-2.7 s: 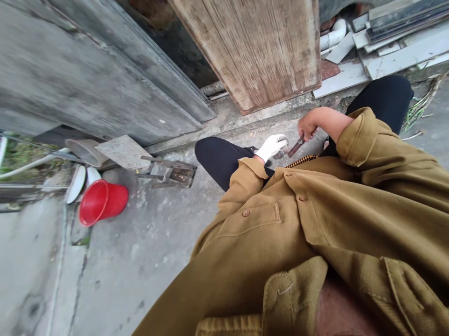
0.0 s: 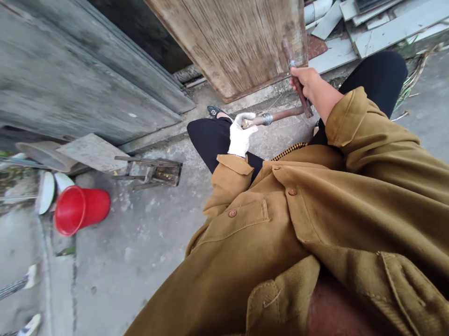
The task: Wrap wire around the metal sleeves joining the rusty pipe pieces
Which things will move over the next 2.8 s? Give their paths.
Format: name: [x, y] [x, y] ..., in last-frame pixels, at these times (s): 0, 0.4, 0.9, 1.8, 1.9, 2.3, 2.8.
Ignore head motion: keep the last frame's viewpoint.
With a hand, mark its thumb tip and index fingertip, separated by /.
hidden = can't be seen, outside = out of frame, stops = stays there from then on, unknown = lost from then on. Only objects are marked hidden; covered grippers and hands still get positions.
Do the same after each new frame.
straight rusty pipe with metal sleeve: [297, 78] [279, 52] [276, 75] [289, 123] [283, 129] [281, 82] [279, 76]
bent rusty pipe with wire-wrapped sleeve: [270, 118] [265, 121] [262, 112] [264, 118] [263, 117] [271, 123] [268, 123]
left hand: [262, 125]/[255, 118] [243, 111]/[242, 111] [268, 112]/[269, 116] [272, 121]/[269, 125] [271, 116]/[267, 121] [279, 125]/[276, 130] [273, 123]/[273, 129]
right hand: [289, 61]/[289, 67] [279, 49]/[270, 54] [267, 73]/[267, 82] [291, 124]/[295, 122] [289, 134]/[296, 131] [281, 90]/[285, 93] [272, 78]/[277, 88]

